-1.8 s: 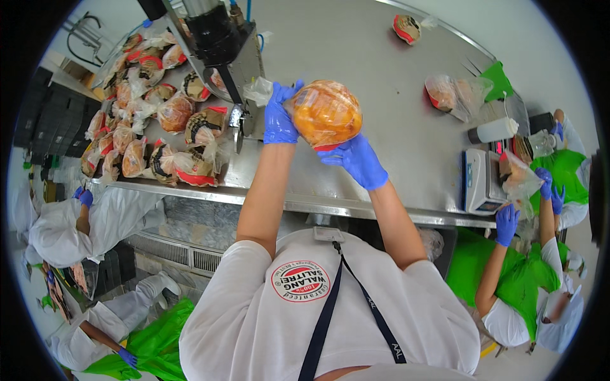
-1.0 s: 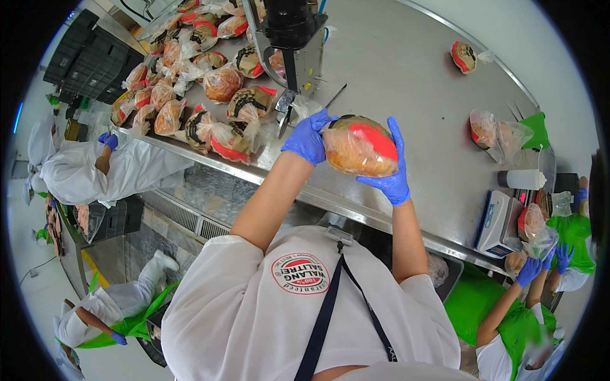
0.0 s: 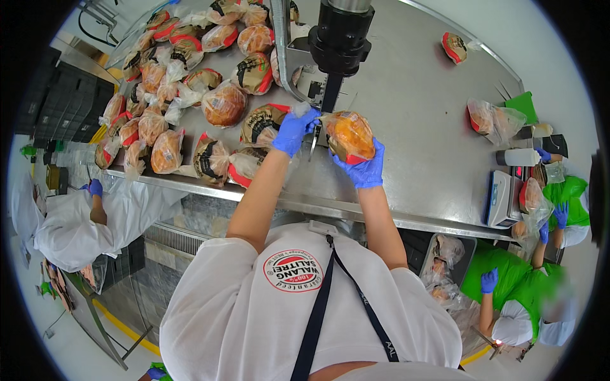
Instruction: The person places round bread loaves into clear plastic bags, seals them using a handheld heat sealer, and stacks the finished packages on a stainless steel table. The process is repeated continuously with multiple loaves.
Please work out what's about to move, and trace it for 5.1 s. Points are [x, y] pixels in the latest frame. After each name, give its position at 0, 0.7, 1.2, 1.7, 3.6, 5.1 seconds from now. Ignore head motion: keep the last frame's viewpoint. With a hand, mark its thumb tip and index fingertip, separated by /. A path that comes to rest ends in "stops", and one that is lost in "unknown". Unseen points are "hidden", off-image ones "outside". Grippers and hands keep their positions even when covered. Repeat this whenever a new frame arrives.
round loaf in clear bag with red and gold label: [350, 137] [341, 141] [364, 143] hidden hidden hidden
round loaf in clear bag with red and gold label: hidden hidden hidden hidden [421, 172] [397, 192]
left hand: [315, 112]/[318, 115] [315, 117]/[313, 117] [323, 123]/[324, 127] [167, 78]/[168, 76] [425, 179]/[423, 159] [400, 154]/[399, 155]
right hand: [375, 139]/[353, 127] [361, 145]/[343, 135] [377, 144]/[357, 133] [444, 225]/[447, 224] [420, 159]/[421, 155] [401, 185]/[405, 168]

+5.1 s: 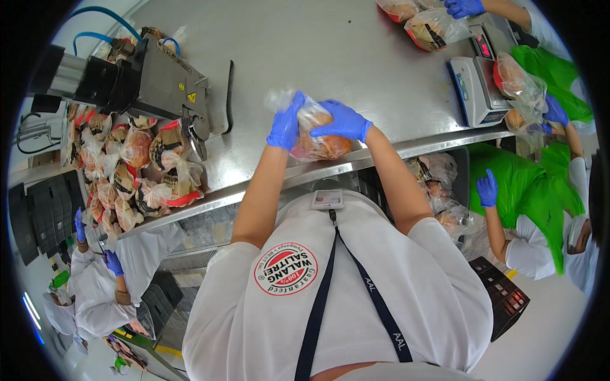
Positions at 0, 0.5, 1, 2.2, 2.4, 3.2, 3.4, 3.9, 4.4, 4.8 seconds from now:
round loaf in clear bag with red and gold label: [319, 136] [325, 111] [312, 113] [312, 101] [309, 99] [311, 94] [312, 105] [310, 117] [309, 132] [291, 117]
left hand: [300, 96]/[305, 96] [309, 112]/[304, 97] [298, 101]/[290, 85] [274, 73]/[279, 70] [288, 115]/[290, 113] [296, 104]/[299, 111] [315, 135]/[310, 144] [313, 72]/[299, 65] [318, 59]/[321, 59] [249, 84]/[258, 93]
right hand: [313, 130]/[318, 106] [286, 130]/[278, 117] [321, 111]/[325, 89] [352, 73]/[348, 75] [355, 85]/[344, 85] [341, 88]/[329, 83] [338, 90]/[331, 82] [335, 93]/[327, 89] [313, 102]/[306, 101] [327, 100]/[322, 75]

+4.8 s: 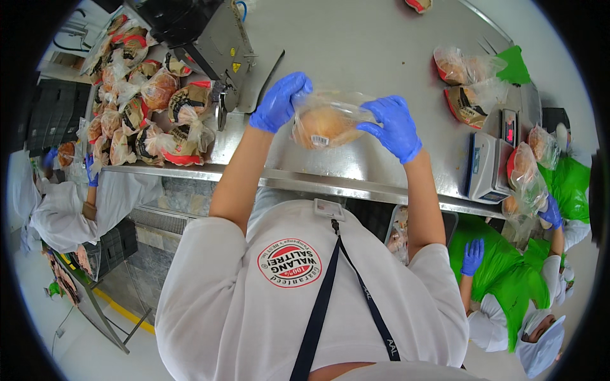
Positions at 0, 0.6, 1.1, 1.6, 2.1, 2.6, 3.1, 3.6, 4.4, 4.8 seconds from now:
round loaf in clear bag with red and gold label: [324, 126] [330, 131] [332, 130] [322, 125] [302, 127] [301, 132] [293, 112] [310, 97] [303, 114] [285, 145]
left hand: [302, 79]/[306, 91] [320, 126]/[316, 98] [304, 97]/[310, 106] [313, 126]/[310, 117] [281, 107]/[289, 108] [293, 119]/[294, 114] [268, 98]/[275, 99] [275, 55]/[289, 64] [249, 88]/[256, 95] [238, 105]/[233, 110]
right hand: [362, 126]/[368, 102] [326, 117]/[328, 102] [320, 129]/[326, 107] [279, 136]/[275, 123] [311, 103]/[306, 98] [311, 114]/[307, 108] [293, 104]/[295, 84] [315, 112]/[336, 73] [332, 133]/[332, 87] [305, 118]/[277, 111]

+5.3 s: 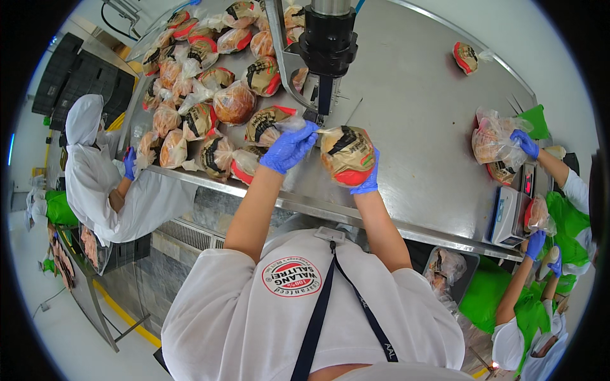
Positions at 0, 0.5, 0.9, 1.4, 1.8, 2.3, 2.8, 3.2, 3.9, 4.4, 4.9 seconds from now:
round loaf in clear bag with red and gold label: [347, 155] [347, 143] [345, 143] [322, 160] [237, 132] stops
round loaf in clear bag with red and gold label: [491, 143] [491, 143] [491, 143] [491, 143] [483, 129] [472, 129] [401, 190] [386, 198] [363, 204] [362, 200] [363, 196]
left hand: [309, 127]/[312, 127] [310, 120]/[310, 119] [311, 121]/[311, 122] [290, 136]/[290, 133] [190, 109]/[194, 108] [291, 158]/[277, 149] [399, 172]/[382, 140] [420, 169]/[417, 162] [377, 157]/[372, 149] [378, 172]/[367, 155] [379, 167]/[374, 158]
right hand: [365, 142]/[353, 135] [367, 131]/[353, 126] [362, 131]/[349, 124] [358, 129]/[338, 130] [479, 116]/[488, 126] [474, 115]/[476, 112] [422, 149]/[414, 144] [388, 173]/[386, 153] [370, 172]/[366, 157] [373, 155]/[369, 147] [363, 174]/[359, 163]

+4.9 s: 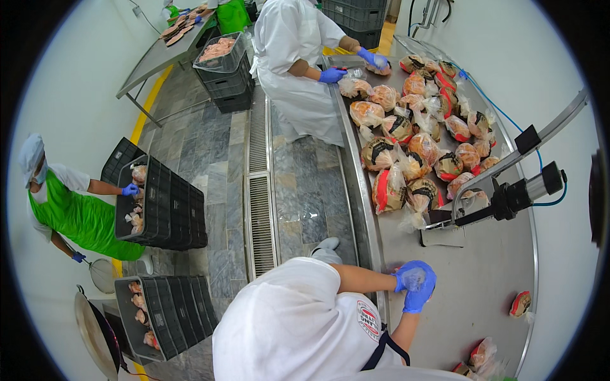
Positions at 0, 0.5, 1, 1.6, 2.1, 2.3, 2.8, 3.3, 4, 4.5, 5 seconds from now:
round loaf in clear bag with red and gold label: [414, 284] [413, 277] [414, 284] [415, 281] [442, 292] [461, 295] [464, 297] [448, 291] [440, 258] [449, 258] [435, 255]
left hand: [424, 288]/[428, 281] [415, 275]/[418, 265] [414, 285]/[422, 276] [417, 274]/[420, 270] [454, 262]/[454, 271] [483, 260]/[480, 271] [469, 253]/[468, 263] [454, 250]/[454, 256] [448, 231]/[445, 234] [452, 229]/[452, 230] [436, 226]/[438, 231]
right hand: [420, 277]/[426, 270] [430, 277]/[433, 271] [426, 288]/[431, 283] [429, 283]/[436, 279] [433, 299]/[452, 295] [452, 302]/[472, 295] [444, 306]/[476, 301] [460, 304]/[457, 281] [443, 272]/[444, 257] [447, 273]/[449, 260] [453, 266]/[451, 248]

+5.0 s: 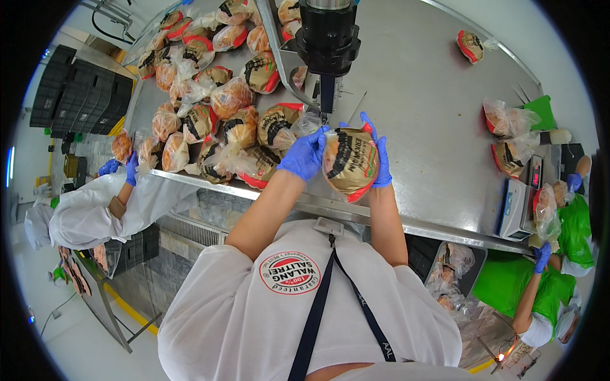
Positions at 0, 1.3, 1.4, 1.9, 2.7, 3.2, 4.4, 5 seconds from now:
round loaf in clear bag with red and gold label: [350, 162] [350, 139] [351, 136] [348, 149] hidden hidden hidden hidden
round loaf in clear bag with red and gold label: [545, 210] [545, 210] [545, 210] [545, 210] [484, 175] [476, 176] [454, 199] [445, 192]
left hand: [318, 131]/[327, 129] [318, 118]/[317, 117] [314, 118]/[313, 117] [295, 130]/[302, 121] [316, 131]/[315, 115] [402, 180]/[400, 158] [417, 164]/[416, 155] [400, 179]/[401, 165]
right hand: [378, 135]/[354, 125] [362, 124]/[350, 121] [357, 120]/[344, 117] [360, 124]/[339, 124] [494, 161]/[503, 172] [476, 173]/[476, 168] [425, 177]/[430, 160] [398, 173]/[397, 162]

